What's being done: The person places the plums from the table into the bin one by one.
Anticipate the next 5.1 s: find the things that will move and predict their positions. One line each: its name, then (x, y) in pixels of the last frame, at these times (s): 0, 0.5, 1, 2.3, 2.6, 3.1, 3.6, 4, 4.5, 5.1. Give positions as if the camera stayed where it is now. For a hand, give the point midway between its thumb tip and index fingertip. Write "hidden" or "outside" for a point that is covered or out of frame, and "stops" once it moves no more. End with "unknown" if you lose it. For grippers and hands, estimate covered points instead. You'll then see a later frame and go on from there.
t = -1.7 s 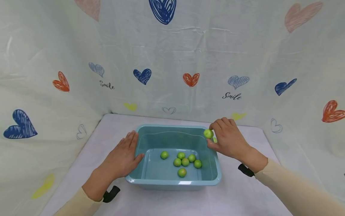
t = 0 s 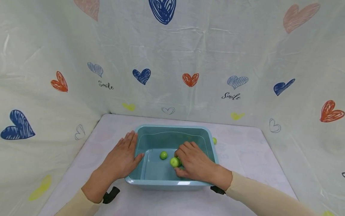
green plum: (175, 162) (174, 162) (174, 162) (199, 175) stops
green plum: (215, 141) (215, 141) (215, 141) (215, 141) (215, 141) (215, 141) (215, 141) (215, 141) (215, 140) (226, 136)
right hand: (174, 164) (174, 164) (173, 164) (188, 149) (206, 132) (223, 132) (217, 140) (214, 141) (214, 141) (227, 137)

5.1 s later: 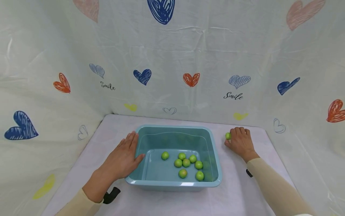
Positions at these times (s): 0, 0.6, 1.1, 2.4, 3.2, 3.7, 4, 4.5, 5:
green plum: (228, 136) (236, 136) (235, 131) (187, 137) (175, 147) (165, 166) stops
right hand: (230, 138) (239, 138) (238, 133) (189, 138) (178, 148) (178, 144) (188, 137) (208, 142) (210, 144)

